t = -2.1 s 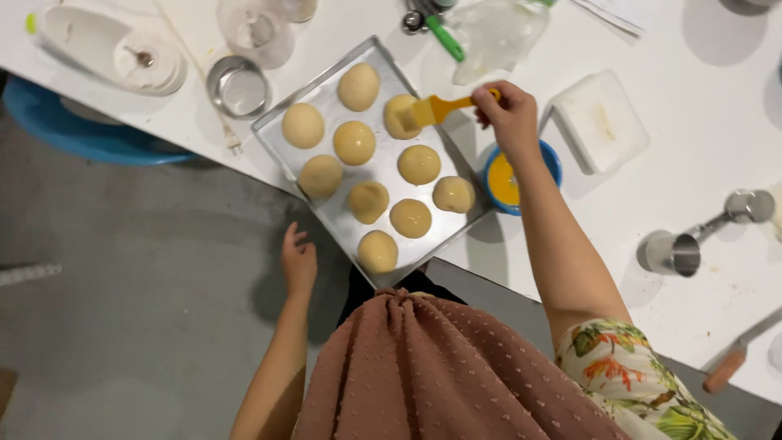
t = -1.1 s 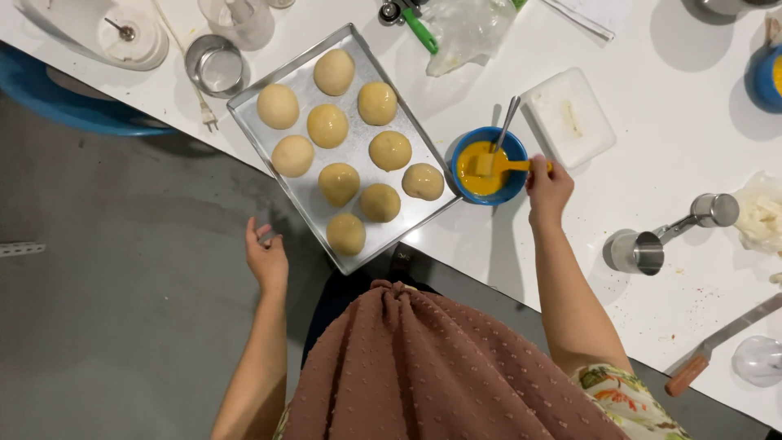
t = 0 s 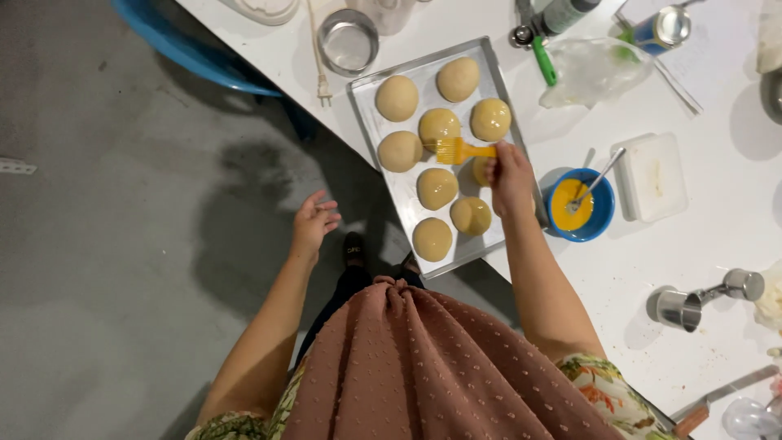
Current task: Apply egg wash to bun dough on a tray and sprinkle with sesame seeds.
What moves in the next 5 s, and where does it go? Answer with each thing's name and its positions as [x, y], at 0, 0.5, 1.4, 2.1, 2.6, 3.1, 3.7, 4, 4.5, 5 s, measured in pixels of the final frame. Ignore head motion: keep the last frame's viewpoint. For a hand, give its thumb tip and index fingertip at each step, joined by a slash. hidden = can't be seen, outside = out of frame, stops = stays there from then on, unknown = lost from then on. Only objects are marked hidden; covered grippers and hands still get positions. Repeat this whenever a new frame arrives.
orange pastry brush: [466, 150] [433, 142] [417, 132] [438, 152] [446, 145] [523, 136] [560, 208] [581, 210] [585, 235] [587, 161]
left hand: [324, 209]/[321, 191] [321, 220]/[319, 199] [319, 211]/[319, 192] [321, 213]/[322, 193] [314, 212]/[315, 191] [312, 199]/[316, 179] [353, 200]/[356, 176] [348, 211]/[348, 190] [354, 210]/[354, 192] [342, 212]/[340, 195]
right hand: [508, 143]/[501, 151] [457, 125]/[451, 135] [434, 113]/[429, 123] [471, 136]/[465, 140] [469, 128]/[465, 133] [562, 138]/[552, 140] [574, 201]/[572, 208] [601, 201]/[597, 206] [613, 246]/[603, 246] [613, 172]/[605, 177]

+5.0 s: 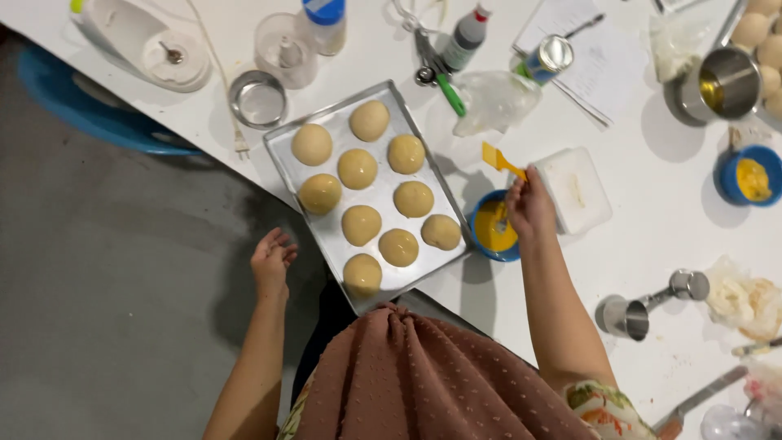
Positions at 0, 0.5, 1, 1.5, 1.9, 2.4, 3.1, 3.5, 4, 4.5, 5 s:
orange pastry brush: [506, 164] [387, 118] [415, 106] [397, 122] [438, 95] [399, 124] [427, 149] [500, 225] [524, 224] [537, 230] [367, 148]
left hand: [281, 247]/[278, 230] [244, 285]/[240, 271] [247, 286]/[245, 272] [255, 275]/[251, 259] [253, 275]/[251, 259] [256, 267]/[253, 252] [263, 256]/[261, 240] [279, 246]/[277, 227] [273, 247]/[273, 228] [281, 234]/[283, 221] [285, 240]/[289, 224]
right hand: [532, 170]/[525, 177] [401, 91]/[401, 104] [433, 84]/[433, 96] [417, 99]/[416, 106] [454, 86]/[452, 90] [407, 138]/[408, 130] [432, 158]/[437, 156] [507, 216]/[510, 217] [541, 219]/[536, 221] [558, 236]/[546, 242] [396, 125]/[393, 137]

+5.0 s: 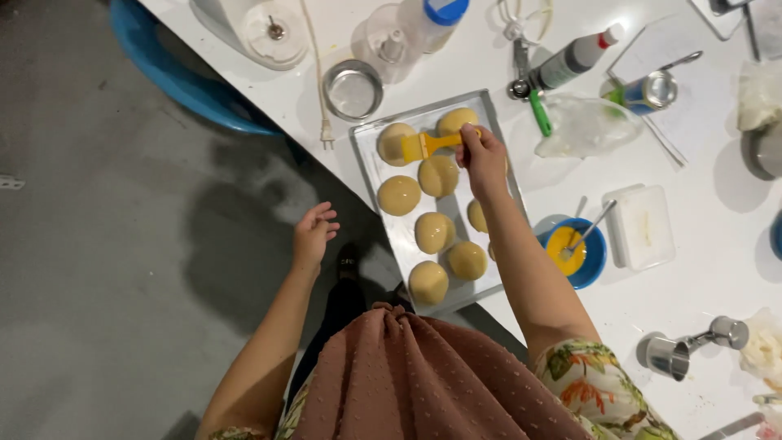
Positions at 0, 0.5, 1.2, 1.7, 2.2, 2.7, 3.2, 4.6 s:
orange pastry brush: [435, 143] [427, 132] [436, 151] [476, 122] [441, 145] [450, 153] [447, 146] [439, 130]
right hand: [472, 126]/[464, 138] [443, 114]/[441, 125] [465, 134]/[459, 142] [500, 112]/[495, 124] [442, 161]/[446, 152] [453, 161]/[455, 155] [453, 137]/[455, 143] [452, 142]/[449, 134]

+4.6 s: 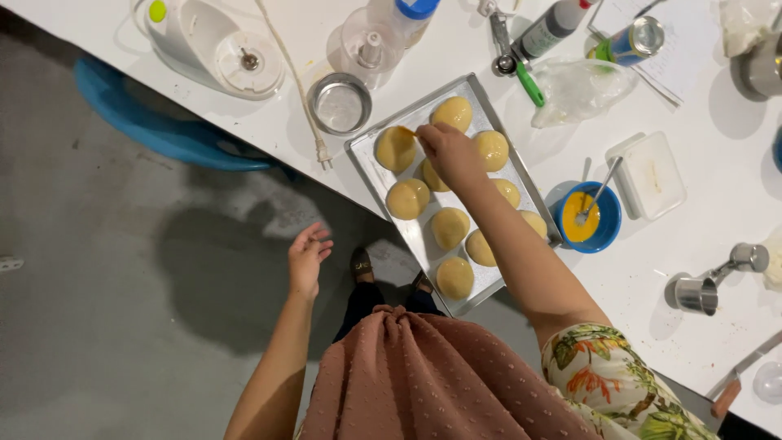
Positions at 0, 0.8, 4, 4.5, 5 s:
orange pastry brush: [412, 133] [611, 245] hidden [616, 237] [616, 237]
metal baking tray with ten dough buns: [452, 196] [483, 201] stops
small glass jar of sesame seeds: hidden hidden outside outside [633, 337]
small white jar lid: hidden hidden hidden outside [674, 336]
left hand: [318, 242]/[320, 225] [397, 248]/[397, 234] [562, 273]/[557, 262] [763, 307]/[772, 256] [640, 351]/[618, 317]
right hand: [427, 142]/[423, 135] [618, 248]/[609, 247] outside outside [659, 329]/[652, 315]

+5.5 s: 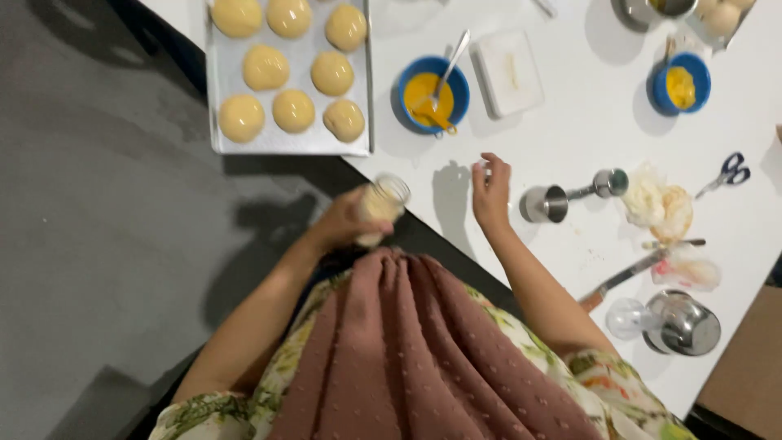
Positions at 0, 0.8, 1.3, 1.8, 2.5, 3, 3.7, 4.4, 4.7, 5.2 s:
small glass jar of sesame seeds: [380, 207] [375, 204] [343, 165] [268, 131] [214, 128] [218, 129] [211, 130] [215, 113] [225, 109] [251, 122]
small white jar lid: [484, 171] [467, 192] [457, 203] stops
left hand: [393, 248]/[397, 220] [389, 228]/[376, 177] [360, 198]/[339, 146] [289, 157]/[255, 107] [241, 147]/[202, 106] [244, 149]/[205, 108] [237, 149]/[196, 109] [237, 135]/[202, 92] [247, 132]/[216, 81] [269, 147]/[246, 94]
right hand: [473, 179]/[474, 170] [388, 207]/[385, 196] [361, 168]/[356, 158] [370, 2]/[369, 4] outside outside outside outside [237, 91]/[217, 78] [254, 116]/[245, 103]

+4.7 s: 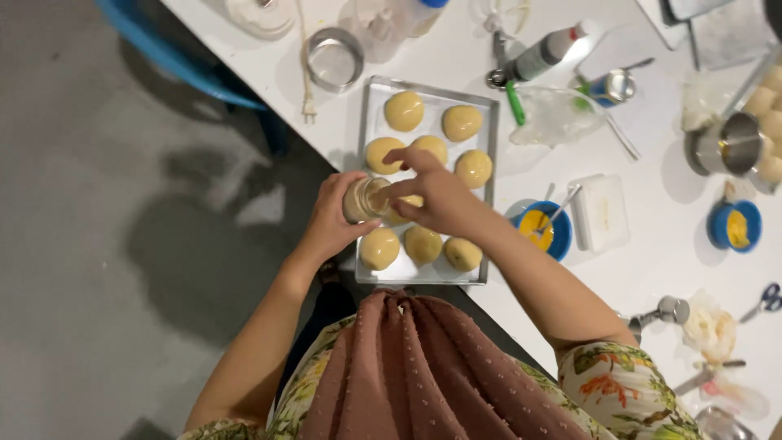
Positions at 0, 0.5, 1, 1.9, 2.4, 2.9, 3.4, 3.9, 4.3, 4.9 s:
small glass jar of sesame seeds: [364, 200] [377, 210] [335, 206] [322, 208] [323, 210] [325, 213] [337, 211] [360, 211] [359, 205] [337, 198]
left hand: [378, 223]/[363, 176] [389, 235]/[379, 185] [351, 229]/[324, 184] [340, 228]/[310, 187] [340, 230]/[311, 189] [341, 234]/[315, 192] [351, 229]/[330, 184] [367, 236]/[364, 189] [370, 232]/[362, 182] [347, 222]/[332, 176]
right hand: [398, 203]/[385, 192] [391, 214]/[387, 201] [411, 111]/[411, 113] [377, 154]/[380, 151] [395, 149]/[400, 149] [401, 148]/[408, 151] [395, 148]/[399, 147] [372, 217]/[368, 209] [376, 211]/[373, 203] [426, 144]/[432, 144]

